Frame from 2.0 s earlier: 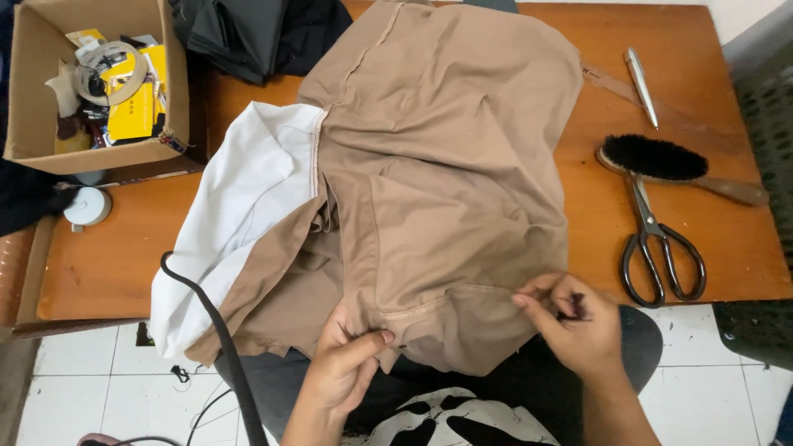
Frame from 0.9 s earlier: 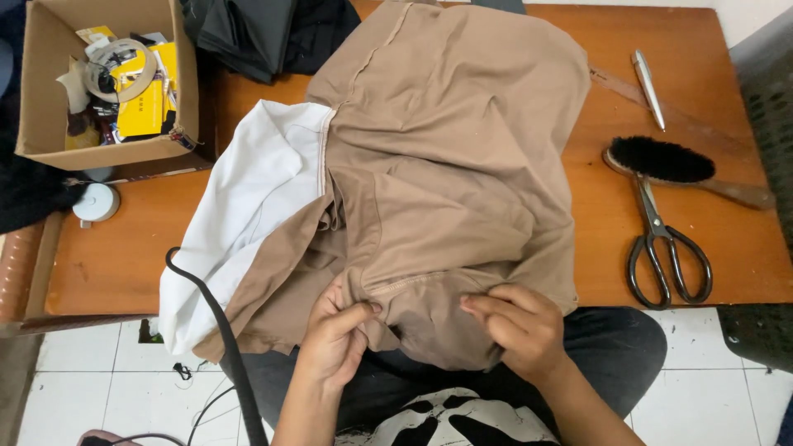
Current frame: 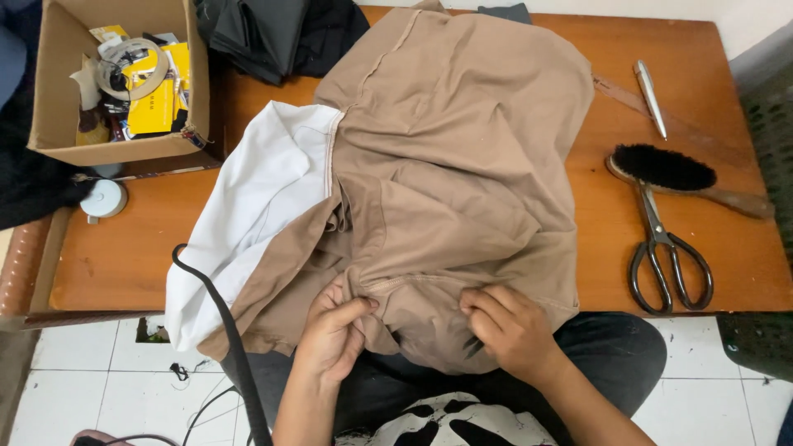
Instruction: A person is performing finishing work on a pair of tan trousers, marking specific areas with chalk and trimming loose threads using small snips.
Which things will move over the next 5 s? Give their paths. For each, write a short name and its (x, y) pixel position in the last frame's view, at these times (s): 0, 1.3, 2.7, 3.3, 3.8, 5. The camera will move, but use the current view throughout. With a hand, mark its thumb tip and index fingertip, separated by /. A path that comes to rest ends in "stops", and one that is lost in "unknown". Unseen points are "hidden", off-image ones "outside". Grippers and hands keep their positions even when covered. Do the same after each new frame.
small black thread snips: (475, 343) (571, 275) (470, 357) (468, 368) hidden hidden
left hand: (376, 303)/(375, 272) (375, 301)/(374, 272) (374, 292)/(364, 274) (376, 292)/(362, 275) (374, 291)/(362, 273) (398, 360)/(399, 341)
right hand: (477, 305)/(480, 324) (528, 260)/(556, 288) (452, 325)/(476, 357) (445, 326)/(470, 360) (466, 344)/(486, 370) (715, 326)/(708, 330)

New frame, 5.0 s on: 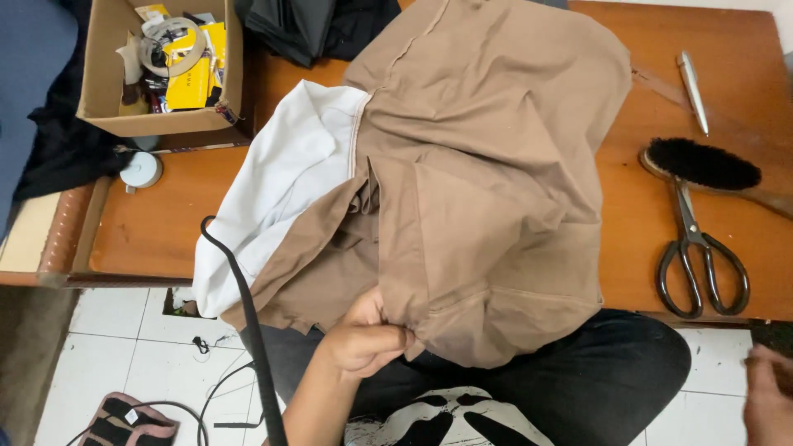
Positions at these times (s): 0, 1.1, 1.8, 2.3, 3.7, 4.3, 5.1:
tan trousers with white pocket lining: (434, 188) (428, 197) (427, 194) (428, 195) (423, 201) stops
small black thread snips: hidden (549, 303) (581, 329) (585, 370) (585, 255) (598, 200) (528, 370)
left hand: (411, 342)/(414, 323) (434, 302)/(442, 300) (447, 309)/(467, 308) (445, 308)/(450, 321) (404, 324)/(399, 320) (426, 323)/(424, 319) (433, 331)/(447, 314)
right hand: (748, 336)/(740, 339) (483, 288)/(539, 314) (509, 304)/(561, 332) (518, 378)/(565, 381) (533, 224)/(569, 268) (558, 177)/(582, 214) (455, 327)/(513, 357)

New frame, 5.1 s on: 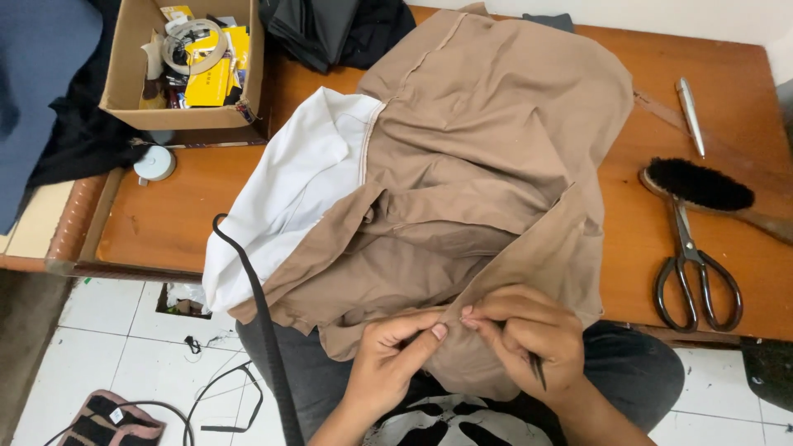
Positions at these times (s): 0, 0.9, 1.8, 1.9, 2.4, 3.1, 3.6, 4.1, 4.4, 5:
small black thread snips: (537, 367) (599, 375) (504, 348) (510, 354) (481, 328) (513, 355) (554, 375) (568, 358) (537, 327) (549, 377)
left hand: (442, 328)/(456, 313) (461, 327)/(498, 318) (464, 319)/(463, 317) (463, 318)/(464, 316) (464, 322)/(462, 321) (478, 351)/(478, 338) (457, 325)/(464, 305) (451, 297)/(454, 246) (447, 303)/(452, 254) (443, 292)/(446, 245)
right hand: (466, 323)/(522, 354) (532, 329)/(571, 372) (503, 359)/(500, 334) (489, 351)/(497, 330) (479, 334)/(488, 324) (479, 354)/(474, 304) (531, 369)/(529, 386) (528, 345)/(531, 325) (497, 312)/(502, 300) (496, 357)/(501, 341)

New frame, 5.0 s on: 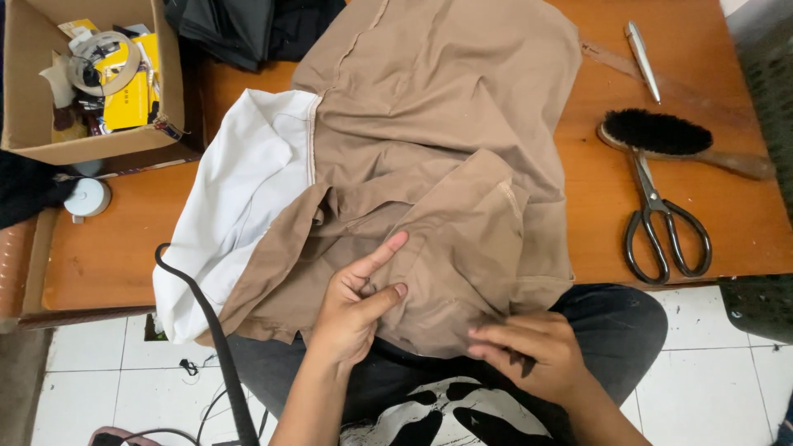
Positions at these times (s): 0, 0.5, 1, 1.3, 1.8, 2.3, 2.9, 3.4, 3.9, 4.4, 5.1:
small black thread snips: (520, 361) (496, 320) (510, 316) (526, 299) (534, 312) (529, 350) (550, 316) (527, 331) (529, 334) (501, 308) (503, 312)
left hand: (406, 289)/(404, 238) (406, 294)/(404, 244) (462, 344)/(456, 311) (448, 314)/(452, 283) (449, 310)/(456, 281) (446, 303)/(455, 288) (443, 303)/(452, 286) (447, 304)/(453, 283) (442, 301)/(449, 280) (448, 307)/(451, 278) (449, 308)/(452, 282)
right hand: (467, 348)/(469, 331) (462, 301)/(459, 298) (467, 303)/(469, 308) (490, 290)/(481, 283) (496, 299)/(497, 308) (481, 312)/(485, 301) (485, 312)/(488, 299) (490, 303)/(486, 306) (499, 325)/(500, 293) (487, 317)/(489, 295) (490, 316)/(494, 297)

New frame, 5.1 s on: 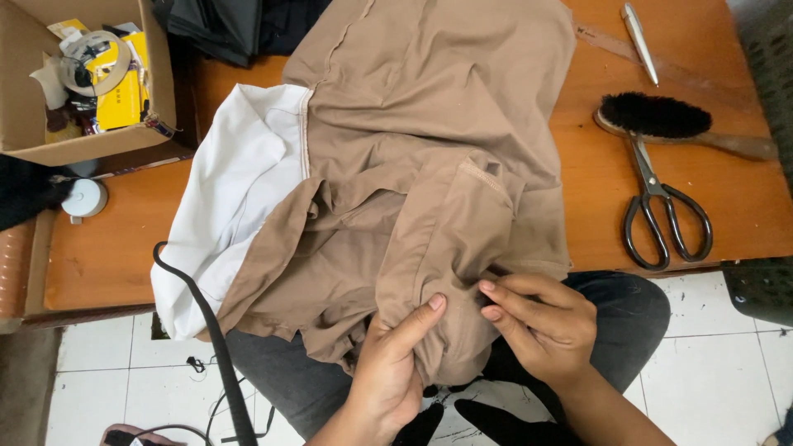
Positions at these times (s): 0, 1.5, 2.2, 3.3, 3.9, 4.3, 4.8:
small black thread snips: (496, 301) (480, 311) (483, 307) (482, 315) (480, 314) (491, 309) (534, 258)
left hand: (441, 299)/(445, 272) (446, 309)/(447, 280) (443, 304)/(443, 278) (446, 305)/(446, 280) (448, 304)/(453, 280) (448, 305)/(447, 275) (442, 299)/(438, 295)
right hand: (484, 305)/(486, 287) (479, 314)/(481, 300) (482, 312)/(486, 299) (480, 321)/(483, 305) (476, 319)/(480, 306) (489, 315)/(492, 302) (509, 262)/(499, 274)

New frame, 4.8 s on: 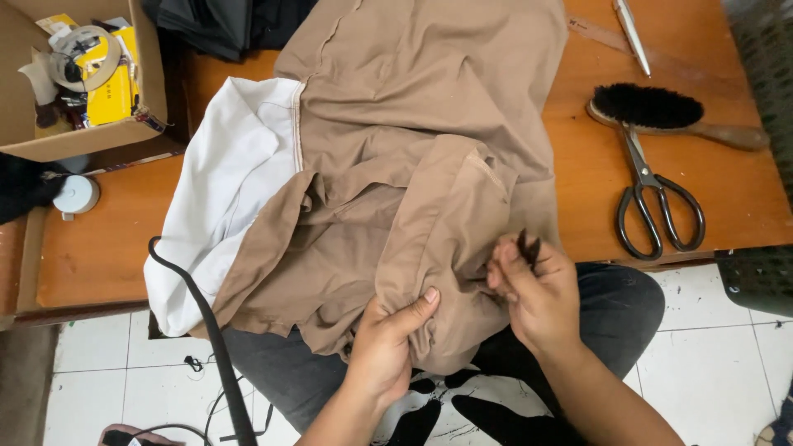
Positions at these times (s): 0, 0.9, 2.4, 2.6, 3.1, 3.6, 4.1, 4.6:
tan trousers with white pocket lining: (378, 177) (379, 181) (367, 168) (366, 162) (366, 161) (372, 162) (380, 169) (384, 168)
small black thread snips: (528, 250) (534, 301) (520, 133) (626, 128) (482, 203) (465, 196) stops
left hand: (437, 292)/(433, 288) (392, 273)/(411, 258) (400, 172)/(409, 161) (399, 169)/(404, 154) (433, 175)/(429, 147) (424, 180)/(423, 148) (429, 189)/(423, 164) (429, 192)/(427, 169)
right hand: (503, 254)/(494, 267) (486, 300)/(506, 279) (496, 135)/(488, 132) (591, 123)/(589, 126) (475, 209)/(475, 176) (465, 203)/(465, 181) (466, 209)/(468, 193) (468, 207)/(469, 195)

